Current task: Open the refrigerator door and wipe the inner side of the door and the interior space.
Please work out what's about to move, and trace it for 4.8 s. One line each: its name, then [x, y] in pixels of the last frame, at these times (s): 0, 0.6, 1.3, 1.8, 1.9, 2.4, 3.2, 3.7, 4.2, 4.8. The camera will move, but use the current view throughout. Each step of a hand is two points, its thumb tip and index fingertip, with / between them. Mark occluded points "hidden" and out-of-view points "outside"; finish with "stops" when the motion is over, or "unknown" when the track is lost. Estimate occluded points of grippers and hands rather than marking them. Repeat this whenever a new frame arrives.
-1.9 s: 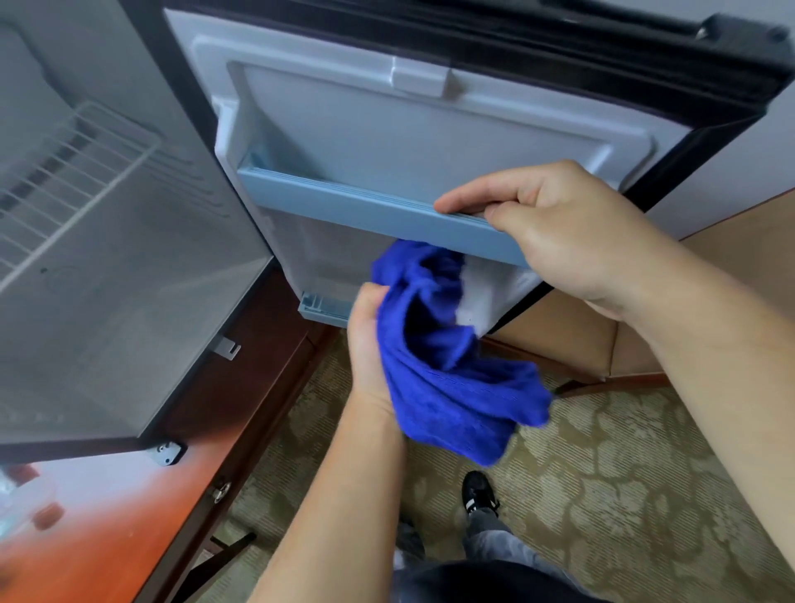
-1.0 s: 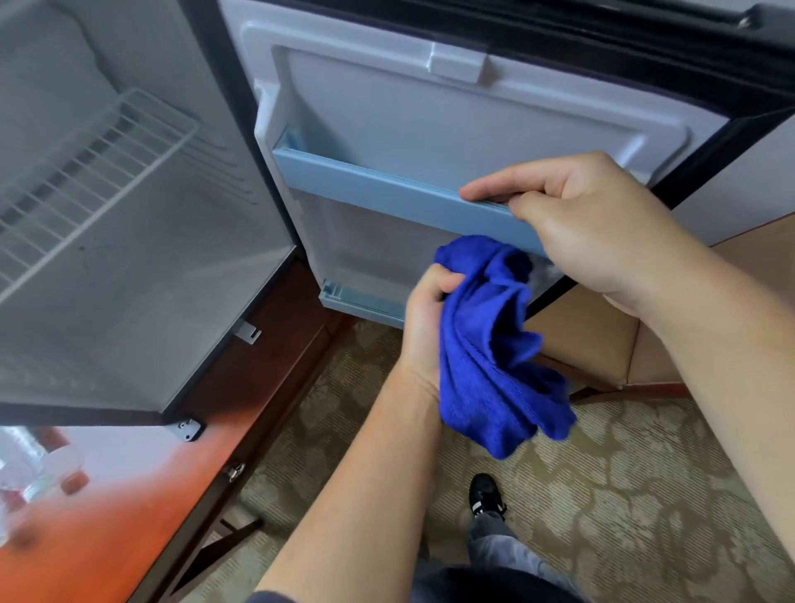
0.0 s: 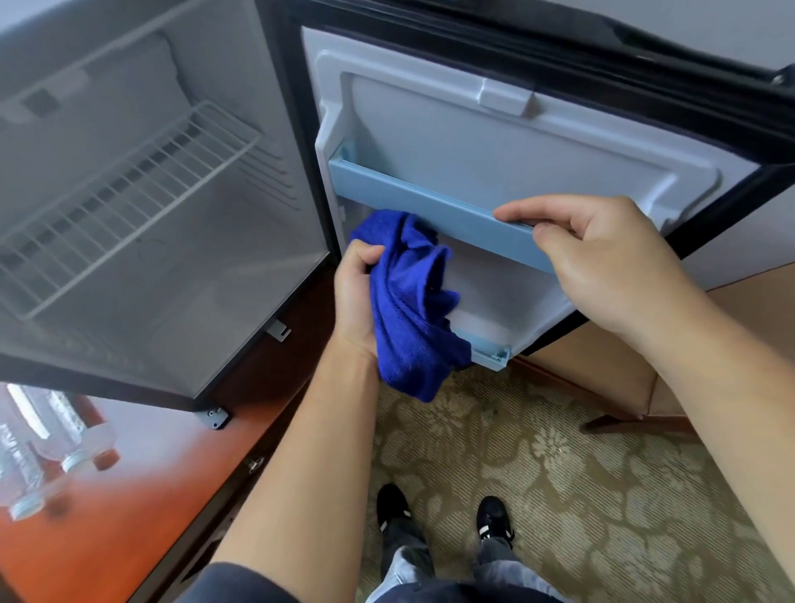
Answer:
blue cleaning cloth: [410, 305] [376, 287] [366, 294] [382, 261] [377, 253] [393, 335] [464, 368] [485, 360] [449, 346] [492, 357]
left hand: [393, 254]/[418, 257] [369, 250]/[380, 252] [364, 297]/[358, 310] [376, 268]/[373, 262] [380, 274]/[373, 274] [397, 292]/[390, 297] [484, 337]/[477, 348] [496, 343]/[494, 351] [468, 318]/[471, 334] [522, 330]/[518, 343]
right hand: [550, 221]/[496, 213] [545, 223]/[494, 214] [529, 227]/[492, 213] [523, 227]/[494, 210] [523, 225]/[495, 209] [522, 229]/[494, 210] [537, 227]/[494, 222] [535, 222]/[495, 214] [536, 215]/[502, 211] [538, 215]/[502, 209]

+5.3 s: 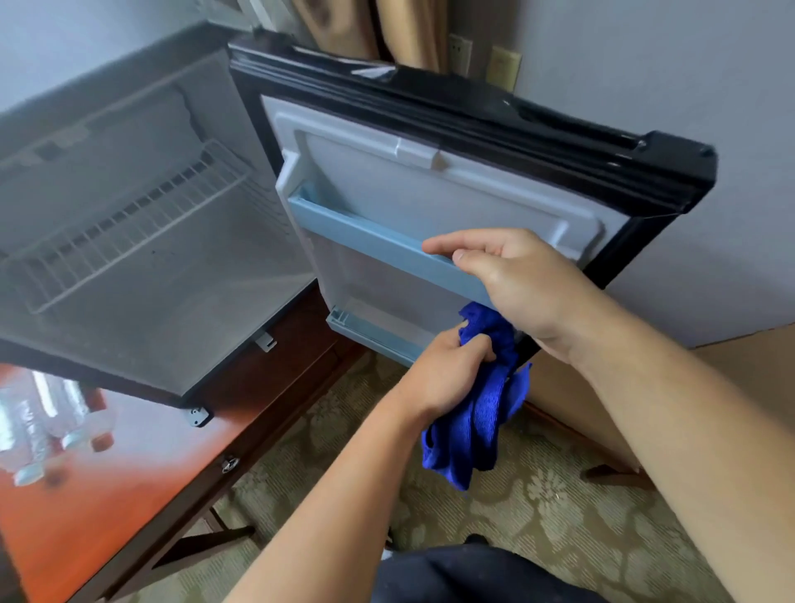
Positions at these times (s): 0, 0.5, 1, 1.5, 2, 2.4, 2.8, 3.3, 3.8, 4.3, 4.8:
blue cleaning cloth: [482, 400] [500, 429] [229, 310] [80, 261] [183, 260] [86, 342] [111, 366] [89, 361] [135, 345] [193, 292] [251, 287]
left hand: [486, 352]/[490, 359] [490, 377]/[492, 384] [205, 307]/[256, 286] outside outside outside outside outside [146, 358]/[138, 361] [203, 303]/[161, 301] [268, 309]/[254, 295]
right hand: [458, 255]/[421, 254] [452, 266]/[421, 256] [210, 362]/[192, 249] [119, 247]/[126, 222] [194, 261]/[188, 244] [91, 339]/[67, 321] [90, 335]/[78, 333] [81, 328]/[61, 323] [128, 336]/[124, 339] [219, 299]/[222, 295] [247, 290]/[230, 278]

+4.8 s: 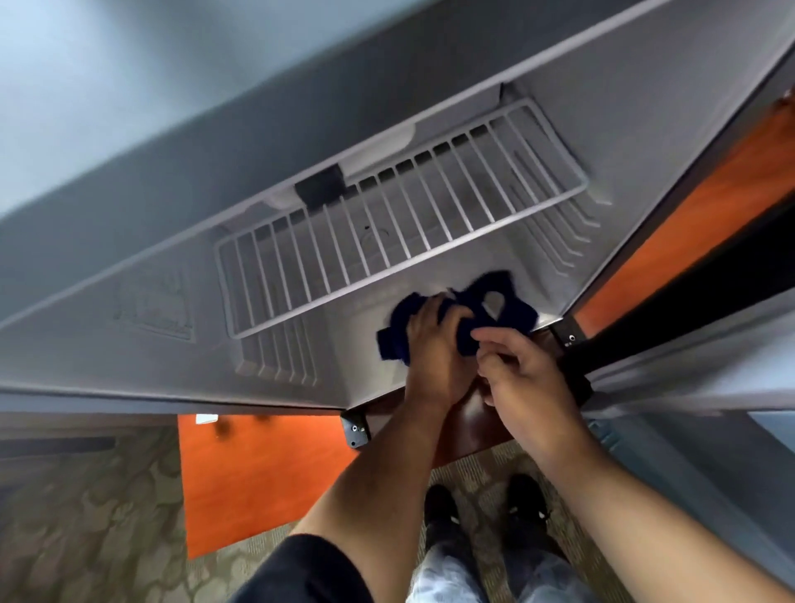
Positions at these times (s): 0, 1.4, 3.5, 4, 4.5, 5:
blue cleaning cloth: [466, 313] [512, 269] hidden hidden [476, 196] [439, 279]
left hand: [478, 353]/[465, 323] [496, 252]/[475, 227] unknown
right hand: [479, 351]/[466, 332] [532, 368]/[524, 343] [520, 351]/[503, 335] [473, 352]/[451, 343] [543, 333]/[522, 319] [438, 282]/[465, 252]

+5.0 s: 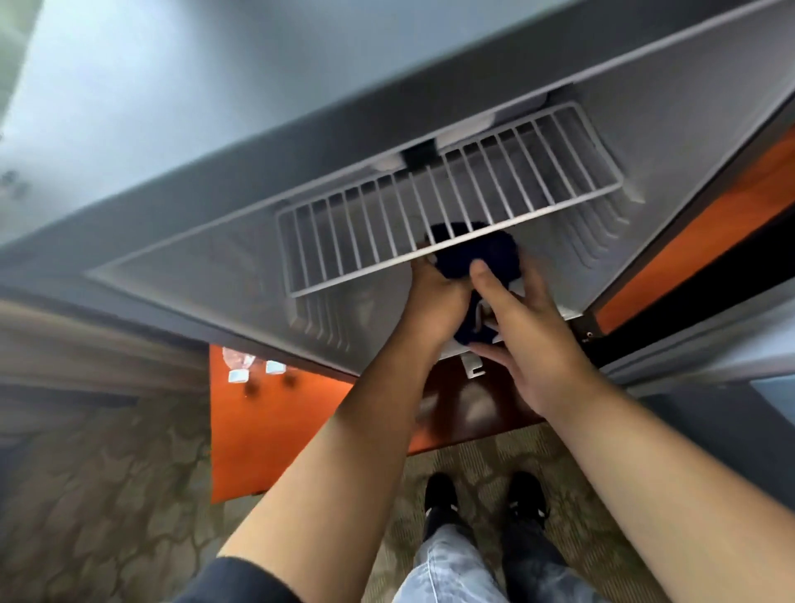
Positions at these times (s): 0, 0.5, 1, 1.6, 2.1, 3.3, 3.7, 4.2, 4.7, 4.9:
blue cleaning cloth: [475, 264] [341, 290] [335, 317] [368, 360] [350, 279] [412, 215] [488, 213] [518, 312] [558, 151] [521, 142]
left hand: [481, 280]/[469, 250] [366, 367]/[329, 296] [363, 400]/[341, 335] [374, 412]/[380, 379] [377, 353]/[367, 295] [415, 231]/[434, 236] [464, 225]/[480, 221] [483, 320]/[500, 289] [509, 167]/[533, 135] [499, 119]/[518, 105]
right hand: [477, 263]/[501, 240] [346, 298]/[348, 271] [334, 330]/[333, 296] [373, 374]/[369, 345] [338, 283]/[344, 259] [420, 217]/[422, 211] [481, 216]/[498, 199] [508, 320]/[543, 283] [545, 124]/[599, 66] [526, 101]/[534, 60]

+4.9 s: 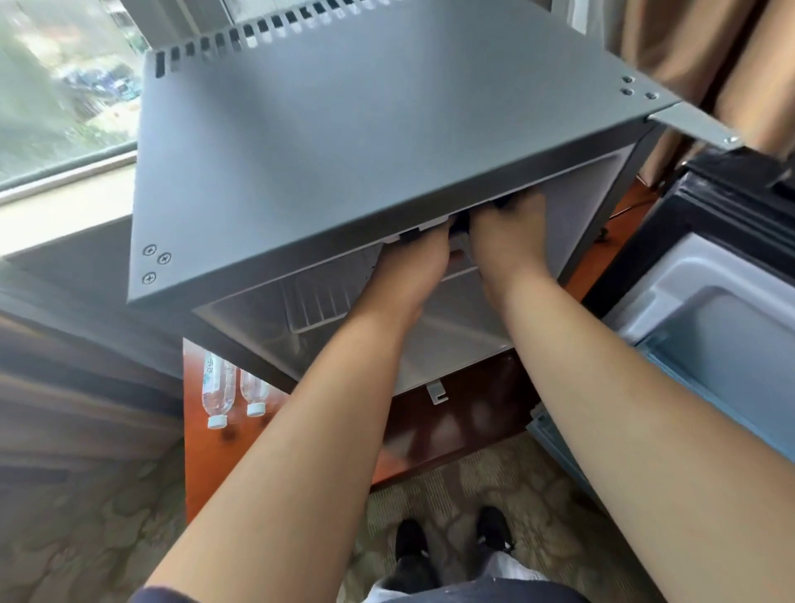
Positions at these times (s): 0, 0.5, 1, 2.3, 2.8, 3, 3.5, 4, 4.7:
blue cleaning cloth: [462, 221] [382, 259] [302, 297] [309, 349] [324, 398] [270, 372] [273, 370] [327, 398] [370, 393]
left hand: [448, 208]/[459, 199] [388, 237]/[402, 220] [329, 311]/[304, 262] [333, 433]/[321, 407] [333, 452]/[330, 434] [260, 438]/[255, 426] [247, 405]/[248, 401] [317, 432]/[318, 425] [369, 442]/[383, 422]
right hand: [464, 198]/[466, 175] [420, 227]/[417, 216] [296, 260]/[304, 267] [336, 397]/[296, 357] [334, 419]/[311, 376] [268, 402]/[267, 347] [254, 399]/[258, 372] [327, 422]/[318, 410] [385, 405]/[383, 393]

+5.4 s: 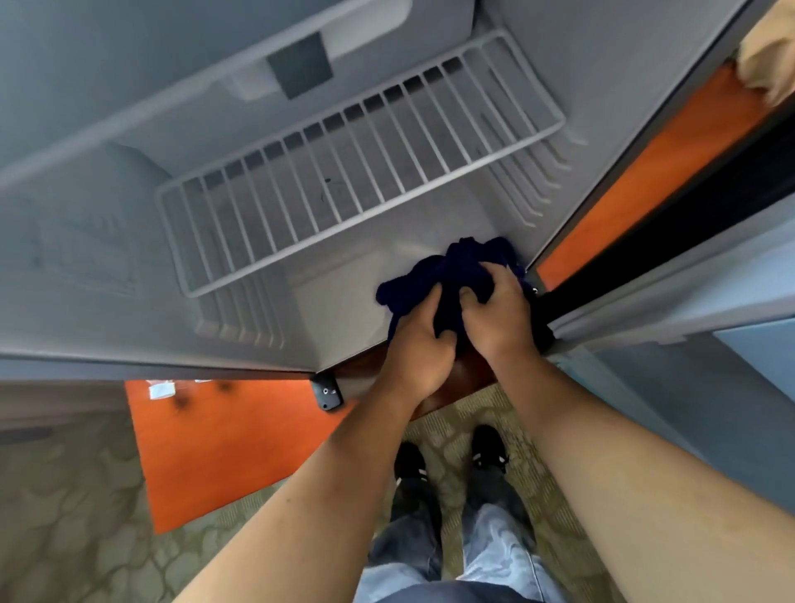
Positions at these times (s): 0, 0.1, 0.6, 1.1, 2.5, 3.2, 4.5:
blue cleaning cloth: [455, 283] [447, 289] [368, 341] [431, 304] outside hidden hidden
left hand: [444, 332]/[433, 281] [431, 335]/[424, 286] [364, 364]/[358, 327] [370, 278]/[376, 262] outside unknown
right hand: [465, 291]/[472, 268] [454, 304]/[453, 284] [393, 345]/[382, 327] [494, 305]/[479, 282] unknown

